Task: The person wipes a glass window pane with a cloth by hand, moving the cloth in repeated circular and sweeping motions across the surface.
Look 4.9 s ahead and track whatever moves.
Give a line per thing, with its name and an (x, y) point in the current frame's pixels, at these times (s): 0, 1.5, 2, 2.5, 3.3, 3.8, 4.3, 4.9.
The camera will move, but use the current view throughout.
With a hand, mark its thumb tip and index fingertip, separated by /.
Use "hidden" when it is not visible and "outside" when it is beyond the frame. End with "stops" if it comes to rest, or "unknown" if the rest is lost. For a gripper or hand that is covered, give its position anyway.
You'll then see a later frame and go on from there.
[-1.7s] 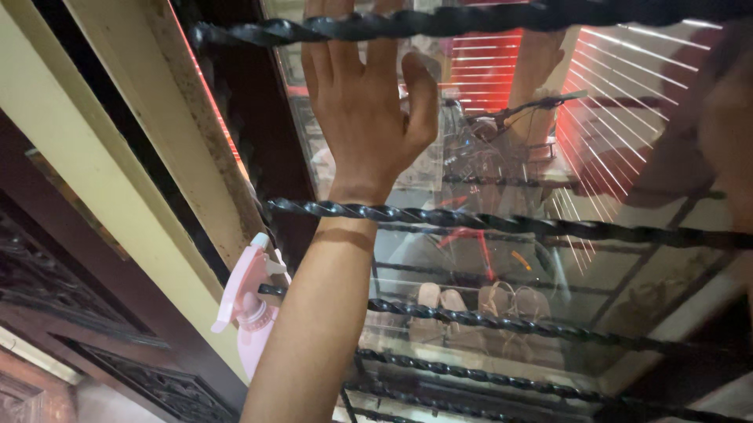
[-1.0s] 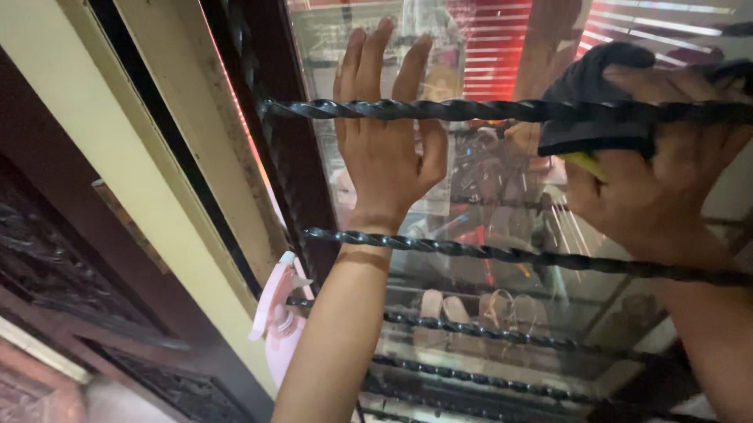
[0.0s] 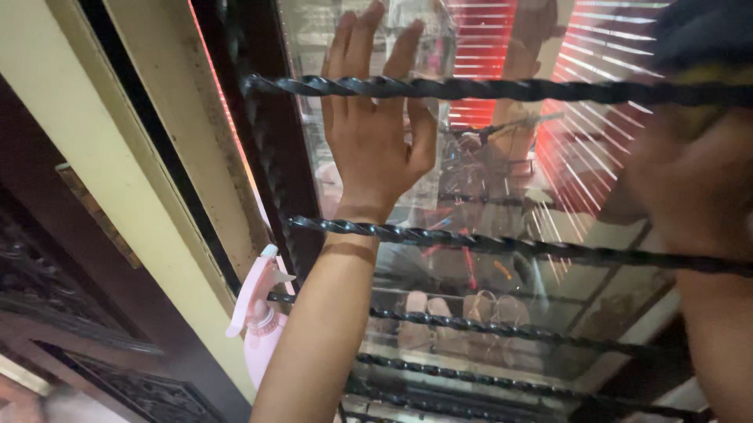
dark grey and yellow cloth: (704, 53) (608, 93) (649, 86) (713, 96) (620, 104) (627, 106) (663, 89) (673, 75)
left hand: (411, 99)/(415, 28) (414, 95)/(418, 20) (413, 100)/(413, 28) (409, 94)/(403, 35) (412, 96)/(404, 49) (412, 97)/(405, 42) (410, 94)/(409, 33) (409, 93)/(406, 28)
right hand: (634, 99)/(628, 96) (574, 143)/(598, 127) (594, 132)/(617, 115) (640, 124)/(661, 107) (644, 138)/(640, 125) (650, 133)/(648, 111) (664, 128)/(669, 98) (669, 127)/(680, 89)

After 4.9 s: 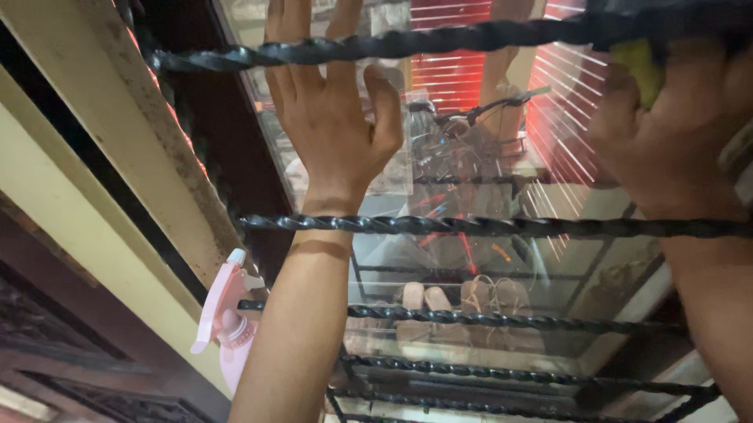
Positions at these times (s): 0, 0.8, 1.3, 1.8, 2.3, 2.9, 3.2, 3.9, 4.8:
dark grey and yellow cloth: (641, 35) (650, 25) (642, 35) (651, 41) (564, 82) (615, 50) (676, 31) (611, 48) (661, 30)
right hand: (642, 91)/(649, 49) (613, 77)/(620, 34) (631, 89)/(637, 55) (642, 92)/(648, 57) (603, 96)/(607, 63) (619, 92)/(626, 59) (647, 82)/(662, 50) (607, 90)/(605, 65) (649, 92)/(661, 49)

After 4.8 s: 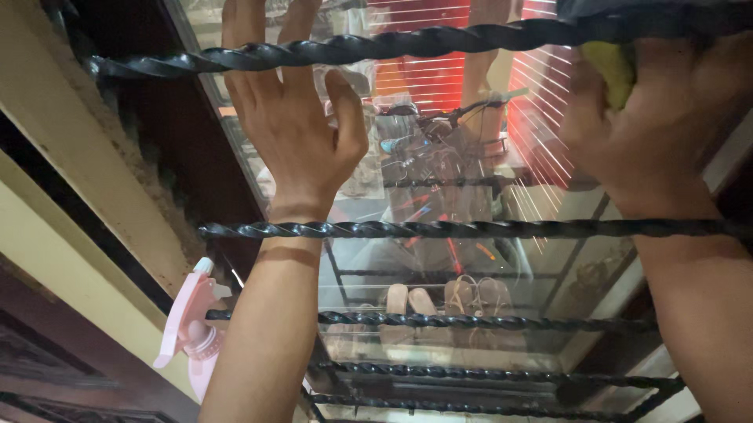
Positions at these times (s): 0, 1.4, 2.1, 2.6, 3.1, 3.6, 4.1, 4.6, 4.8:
dark grey and yellow cloth: (612, 35) (580, 52) (528, 74) (513, 84) (539, 81) (594, 72) (575, 68) (558, 64) (613, 63)
left hand: (332, 78)/(312, 2) (333, 77)/(306, 15) (337, 81)/(303, 19) (339, 75)/(301, 25) (336, 78)/(309, 38) (335, 79)/(309, 40) (336, 81)/(304, 35) (338, 78)/(314, 33) (338, 82)/(310, 30)
right hand: (604, 95)/(613, 53) (572, 106)/(590, 78) (538, 122)/(567, 105) (530, 114)/(557, 95) (538, 121)/(559, 104) (569, 119)/(589, 103) unknown

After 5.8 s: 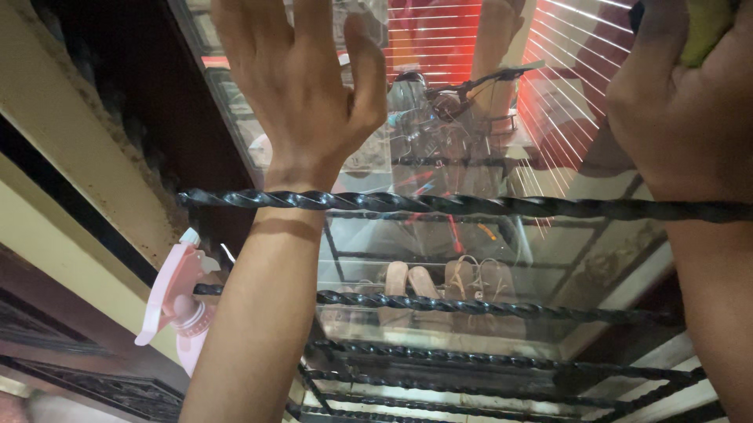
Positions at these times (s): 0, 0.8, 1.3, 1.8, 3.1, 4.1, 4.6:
dark grey and yellow cloth: (702, 26) (704, 24) (721, 41) (699, 27) (578, 25) outside (561, 20)
left hand: (352, 30)/outside (349, 35)/outside (344, 36)/outside (366, 34)/outside (368, 20)/outside (369, 16)/outside (367, 36)/outside
right hand: (665, 51)/(669, 33) (675, 48)/(666, 32) (676, 50)/(673, 28) (662, 52)/(670, 25) (619, 57)/(644, 15) (629, 44)/(656, 13) (539, 72)/(544, 38)

